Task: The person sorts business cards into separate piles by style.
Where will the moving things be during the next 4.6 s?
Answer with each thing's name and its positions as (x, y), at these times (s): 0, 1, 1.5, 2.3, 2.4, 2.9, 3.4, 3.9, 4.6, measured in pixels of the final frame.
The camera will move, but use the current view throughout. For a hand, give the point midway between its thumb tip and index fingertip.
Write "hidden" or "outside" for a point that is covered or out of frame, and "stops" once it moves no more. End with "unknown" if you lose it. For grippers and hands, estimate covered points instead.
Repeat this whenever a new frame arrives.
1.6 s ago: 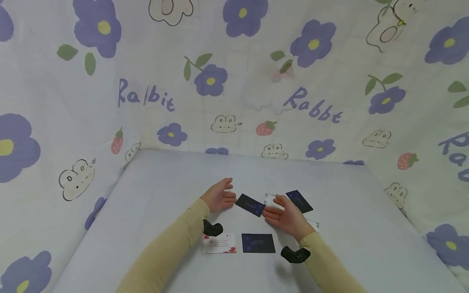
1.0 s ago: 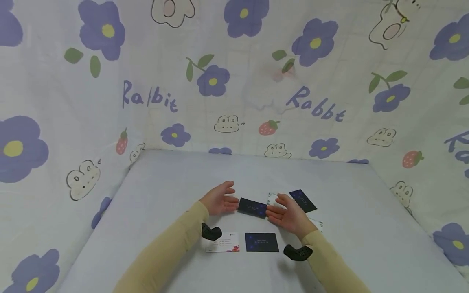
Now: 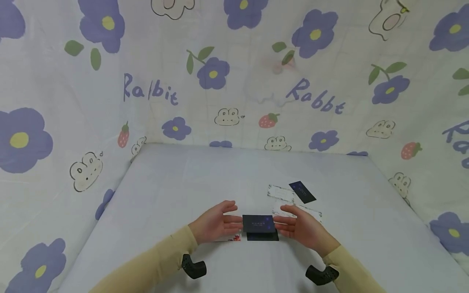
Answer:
dark blue business card: (258, 224) (262, 230) stops
right hand: (282, 202) (284, 207) (287, 208) (295, 206) (295, 206) (299, 205) (321, 196) (317, 184) unknown

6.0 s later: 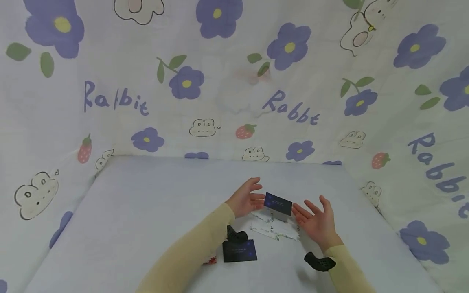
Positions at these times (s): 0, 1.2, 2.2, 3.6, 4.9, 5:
dark blue business card: (278, 203) (240, 245) (240, 248) (228, 243) stops
left hand: (262, 179) (220, 221) (222, 225) (161, 209) (275, 203) (275, 203)
right hand: (309, 193) (266, 213) (262, 220) (315, 225) (308, 212) (308, 212)

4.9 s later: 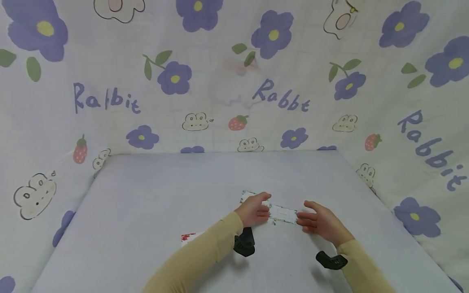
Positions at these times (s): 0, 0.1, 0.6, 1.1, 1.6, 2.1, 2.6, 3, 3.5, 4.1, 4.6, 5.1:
white card with green leaf border: (283, 214) (283, 215) (285, 217) (275, 230) (274, 233) stops
left hand: (270, 192) (270, 192) (269, 194) (257, 209) (257, 212) (256, 211) (257, 212) (257, 213) (257, 213) (252, 212) (219, 196) (210, 192)
right hand: (302, 198) (302, 198) (303, 201) (293, 209) (292, 210) (290, 210) (291, 210) (292, 210) (291, 211) (293, 211) (304, 209) (309, 208)

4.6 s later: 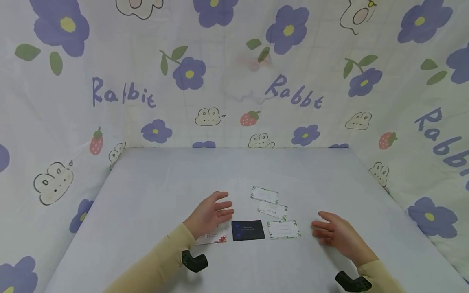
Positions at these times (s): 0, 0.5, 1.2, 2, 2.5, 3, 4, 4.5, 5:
white card with green leaf border: (265, 195) (265, 195) (265, 195) (264, 194) (265, 194) (273, 209) (285, 227) stops
left hand: (231, 190) (221, 186) (232, 179) (252, 175) (252, 175) (255, 190) (265, 208) stops
right hand: (315, 206) (320, 205) (307, 192) (282, 179) (282, 179) (292, 189) (301, 205) stops

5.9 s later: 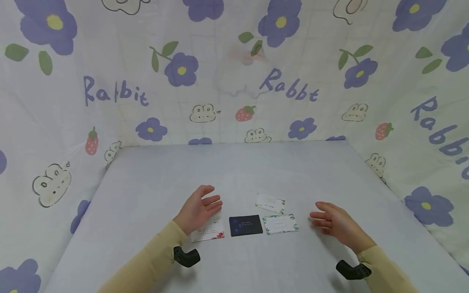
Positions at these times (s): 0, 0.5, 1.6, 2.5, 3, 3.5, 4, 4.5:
white card with green leaf border: (270, 203) (270, 203) (269, 202) (269, 199) (270, 201) (273, 203) (276, 215) (279, 219)
left hand: (218, 184) (214, 185) (255, 181) (254, 182) (256, 182) (259, 186) (264, 197) (268, 201)
right hand: (313, 198) (311, 197) (287, 183) (282, 188) (282, 190) (284, 191) (288, 200) (291, 203)

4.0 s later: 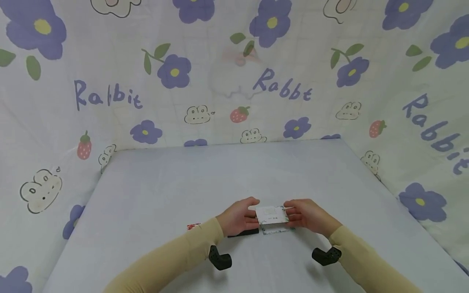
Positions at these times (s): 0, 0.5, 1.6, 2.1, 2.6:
left hand: (259, 197) (263, 201) (262, 203) (254, 201) (217, 194)

